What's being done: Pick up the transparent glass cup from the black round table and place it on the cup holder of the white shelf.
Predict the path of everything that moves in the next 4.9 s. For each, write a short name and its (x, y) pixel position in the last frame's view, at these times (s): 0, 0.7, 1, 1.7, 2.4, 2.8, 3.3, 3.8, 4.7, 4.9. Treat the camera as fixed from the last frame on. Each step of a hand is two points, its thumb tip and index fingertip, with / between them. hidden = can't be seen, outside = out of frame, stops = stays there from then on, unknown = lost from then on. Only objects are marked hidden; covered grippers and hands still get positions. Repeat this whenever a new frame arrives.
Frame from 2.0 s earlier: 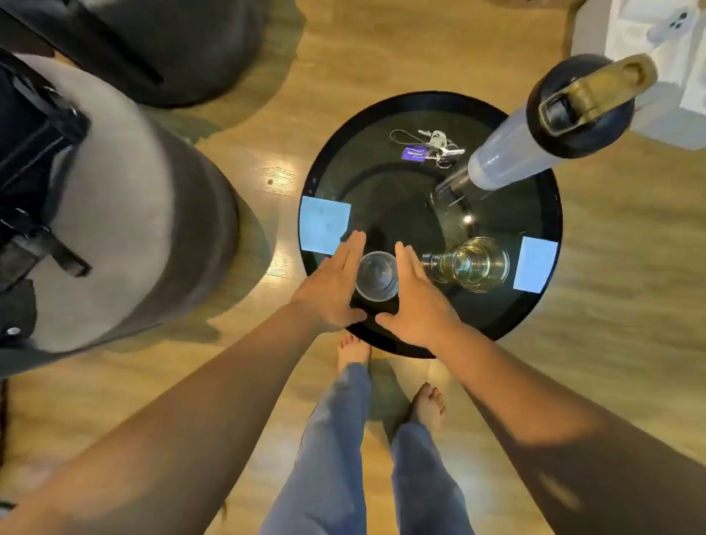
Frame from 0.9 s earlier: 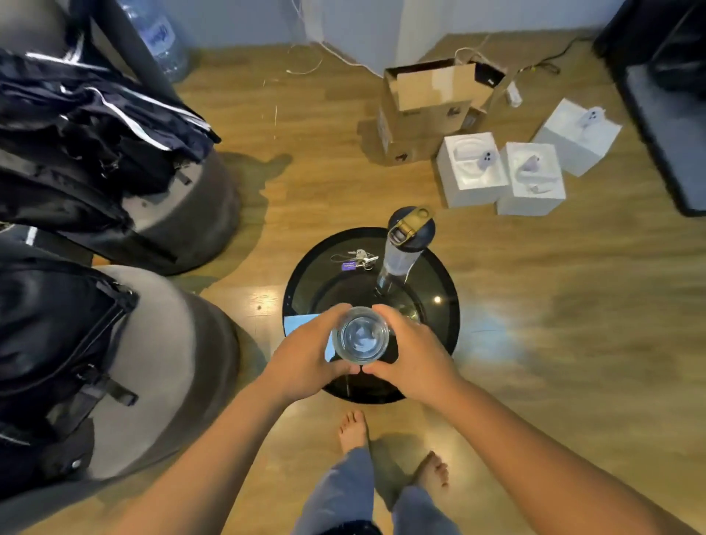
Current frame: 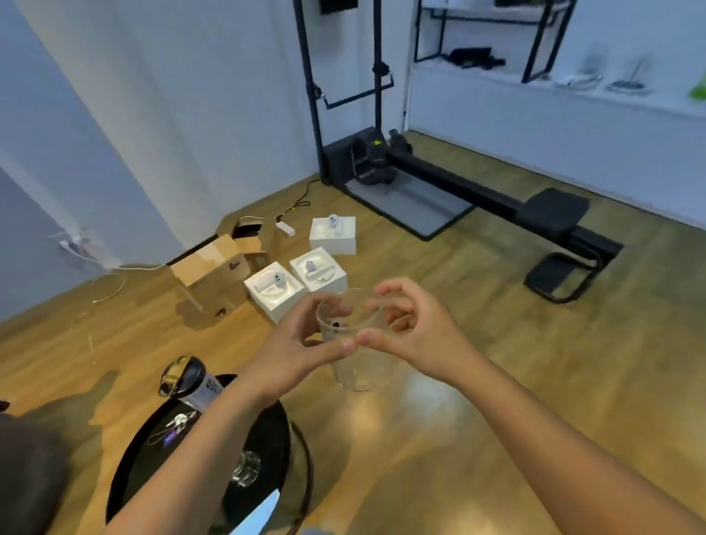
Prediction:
clear glass cup: (353, 336) (549, 207) (588, 177) (705, 130) outside outside outside outside (677, 36) (661, 35)
left hand: (353, 342)/(344, 302) (550, 204)/(550, 183) (587, 170)/(585, 154) (705, 130)/(680, 125) outside outside outside outside (682, 27)/(667, 39) (663, 26)/(653, 37)
right hand: (354, 336)/(369, 291) (552, 184)/(564, 188) (598, 162)/(605, 164) outside outside outside outside outside (687, 29)/(677, 39) (670, 27)/(661, 41)

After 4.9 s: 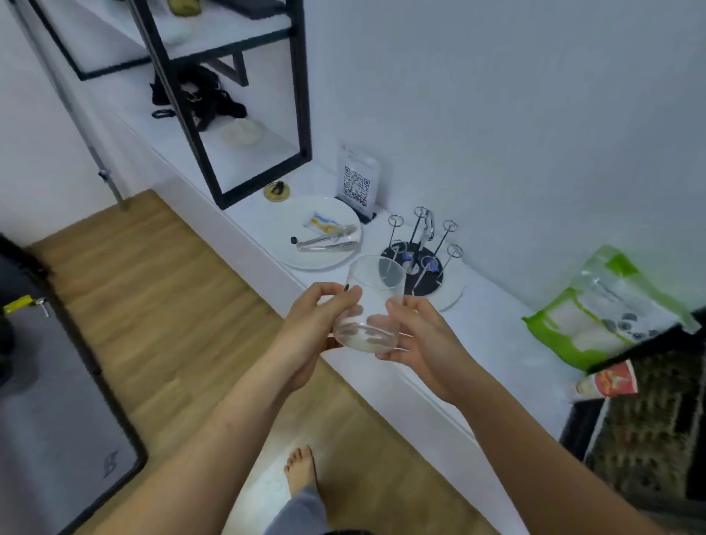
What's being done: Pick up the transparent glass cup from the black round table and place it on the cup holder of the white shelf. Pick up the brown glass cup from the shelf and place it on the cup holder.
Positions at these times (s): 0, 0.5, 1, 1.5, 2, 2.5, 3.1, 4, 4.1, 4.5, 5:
clear glass cup: (371, 303) (380, 250) (392, 244) (395, 247) (395, 252) (399, 256) stops
left hand: (360, 289)/(352, 294) (371, 229)/(372, 241) (386, 223)/(387, 236) (397, 225)/(393, 240) (389, 234)/(393, 245) (397, 233)/(391, 253) (396, 228)/(389, 249) (375, 218)/(374, 233) (369, 208)/(367, 225) (297, 127)/(300, 149) (58, 17)/(82, 31)
right hand: (382, 303)/(387, 301) (392, 241)/(383, 257) (407, 235)/(388, 263) (413, 240)/(387, 262) (409, 253)/(386, 268) (412, 259)/(388, 271) (417, 275)/(389, 284) (414, 249)/(414, 255) (406, 236)/(407, 244) (343, 146)/(341, 153) (127, 43)/(135, 64)

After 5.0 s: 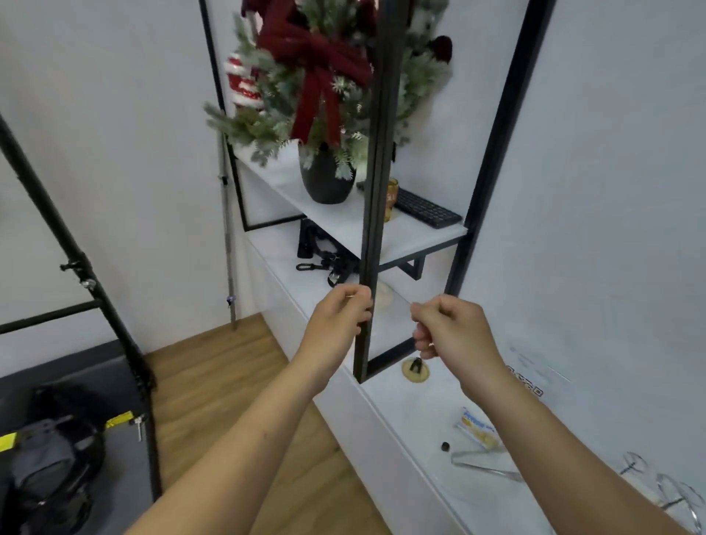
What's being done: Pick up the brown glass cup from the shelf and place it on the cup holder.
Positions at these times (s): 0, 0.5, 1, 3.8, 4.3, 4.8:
amber glass cup with brown lettered sleeve: (390, 199) (390, 199) (390, 199) (429, 287) (681, 497) outside
left hand: (365, 286)/(373, 291) (234, 230)/(253, 228) (299, 184)/(310, 189) (409, 256)/(435, 257) (673, 440)/outside outside
right hand: (415, 308)/(416, 326) (291, 231)/(318, 211) (328, 196)/(357, 187) unknown

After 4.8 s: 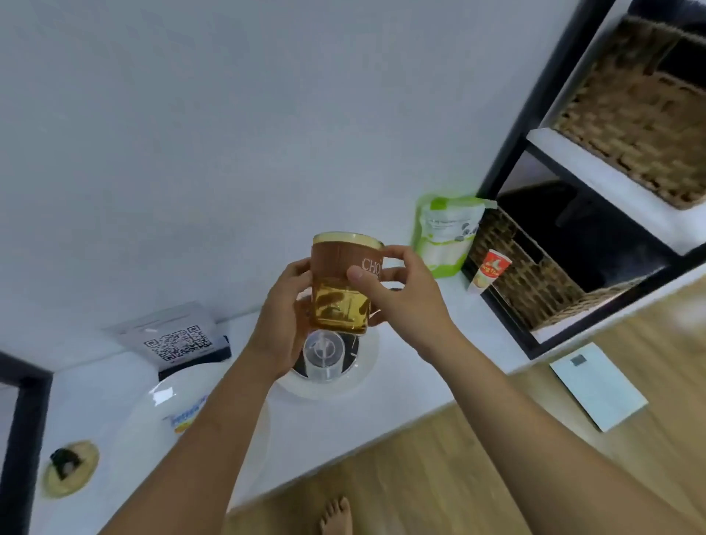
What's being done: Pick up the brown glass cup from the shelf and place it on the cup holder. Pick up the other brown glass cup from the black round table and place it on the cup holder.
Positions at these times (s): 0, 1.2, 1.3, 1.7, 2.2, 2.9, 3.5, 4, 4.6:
amber glass cup with brown lettered sleeve: (344, 282) (315, 262) (315, 265) (316, 288) (318, 294) (319, 287) (319, 287) hidden hidden
left hand: (310, 272)/(330, 265) (309, 246)/(309, 251) (309, 247)/(309, 252) (309, 266)/(312, 269) (312, 269)/(315, 274) (302, 252)/(303, 246) (319, 215)/(310, 203) (500, 203)/(487, 178) outside
right hand: (352, 264)/(375, 246) (326, 245)/(334, 268) (326, 250)/(333, 269) (326, 280)/(328, 287) (325, 282)/(331, 300) (337, 263)/(342, 272) (343, 230)/(347, 232) (505, 221)/(509, 202) outside

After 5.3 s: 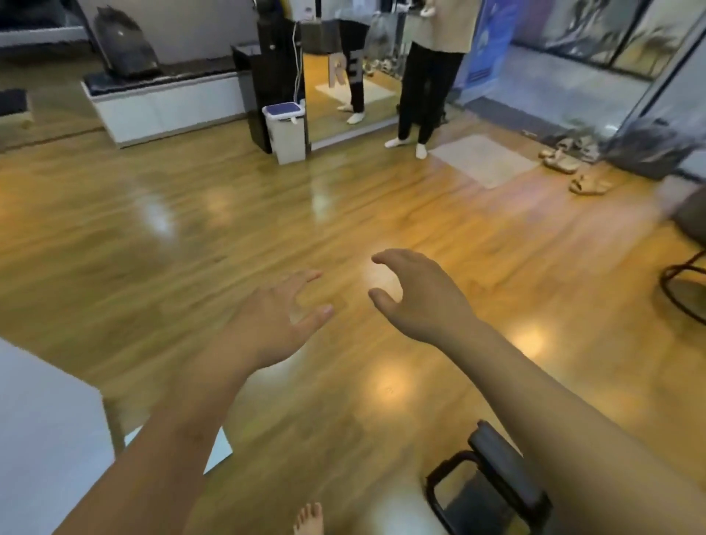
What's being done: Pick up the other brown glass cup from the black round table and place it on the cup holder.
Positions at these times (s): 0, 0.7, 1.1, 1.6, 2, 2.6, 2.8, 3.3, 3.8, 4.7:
left hand: (332, 304)/(323, 270) (467, 160)/(465, 145) (547, 138)/(549, 129) (641, 107)/(648, 103) (705, 103)/outside outside outside outside outside outside
right hand: (370, 288)/(372, 255) (487, 172)/(491, 162) (563, 156)/(570, 151) (651, 124)/(661, 122) outside outside outside outside outside outside

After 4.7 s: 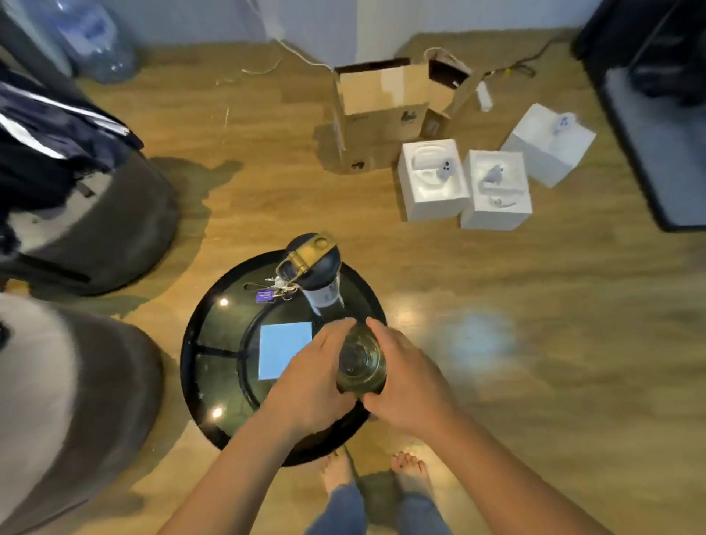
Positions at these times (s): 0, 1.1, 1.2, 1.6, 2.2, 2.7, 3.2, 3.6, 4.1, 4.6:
plain amber glass cup: (360, 360) hidden hidden hidden hidden hidden hidden outside outside outside

